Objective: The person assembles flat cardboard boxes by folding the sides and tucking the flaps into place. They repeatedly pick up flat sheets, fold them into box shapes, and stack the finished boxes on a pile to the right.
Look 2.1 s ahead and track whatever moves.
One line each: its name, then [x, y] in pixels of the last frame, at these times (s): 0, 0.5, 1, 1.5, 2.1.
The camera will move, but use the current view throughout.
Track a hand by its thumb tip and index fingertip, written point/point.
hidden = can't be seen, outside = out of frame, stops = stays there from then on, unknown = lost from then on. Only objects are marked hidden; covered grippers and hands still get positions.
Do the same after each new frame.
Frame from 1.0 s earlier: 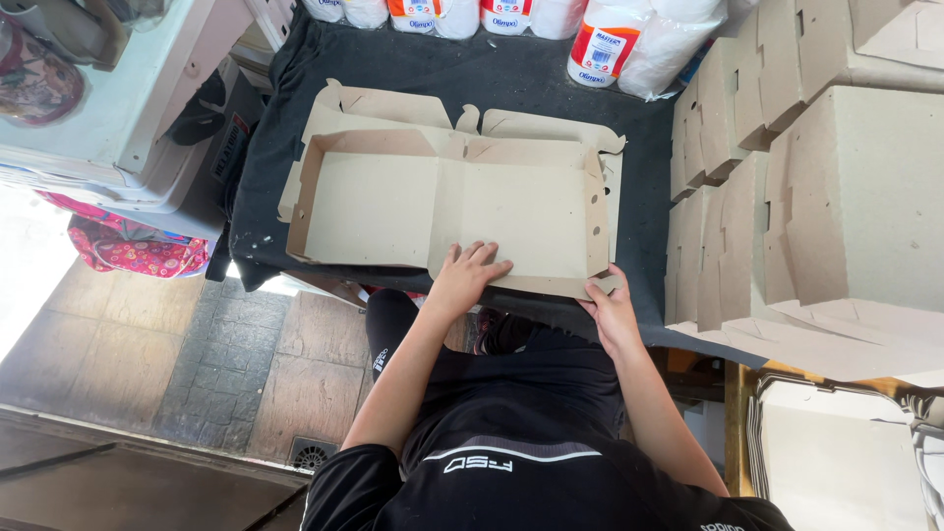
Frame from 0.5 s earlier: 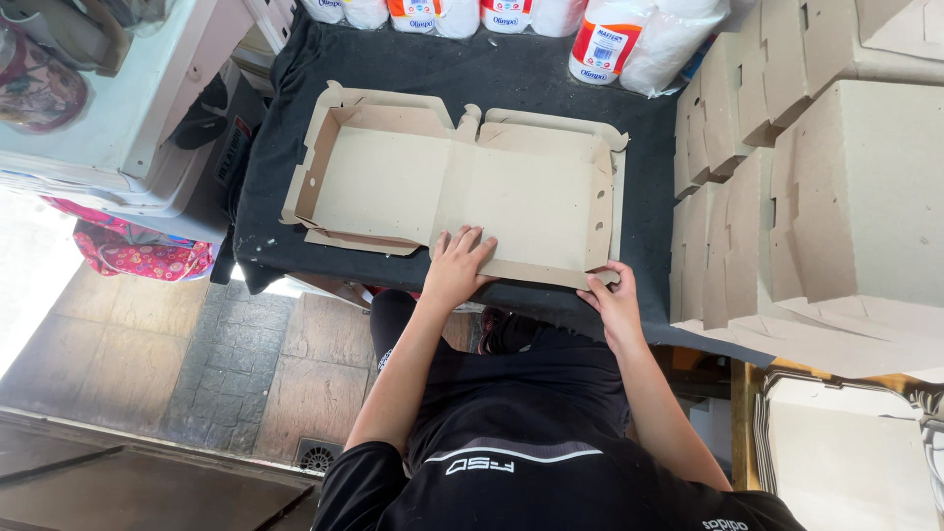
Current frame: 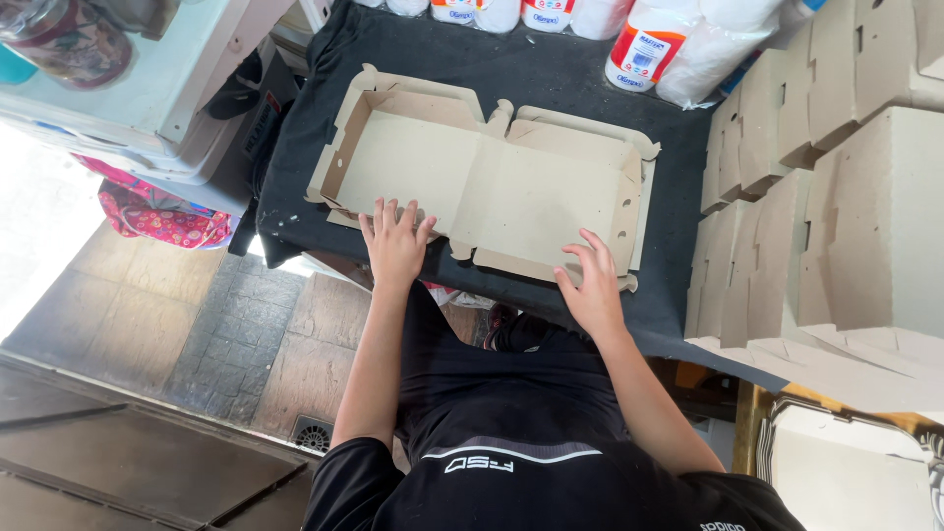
left hand: [435, 219]/[414, 204] [406, 240]/[389, 227] [344, 220]/[350, 202] [321, 208]/[325, 201] [341, 218]/[319, 205]
right hand: [557, 271]/[564, 251] [555, 261]/[576, 237] [493, 253]/[490, 231] [443, 237]/[441, 226] [439, 248]/[435, 224]

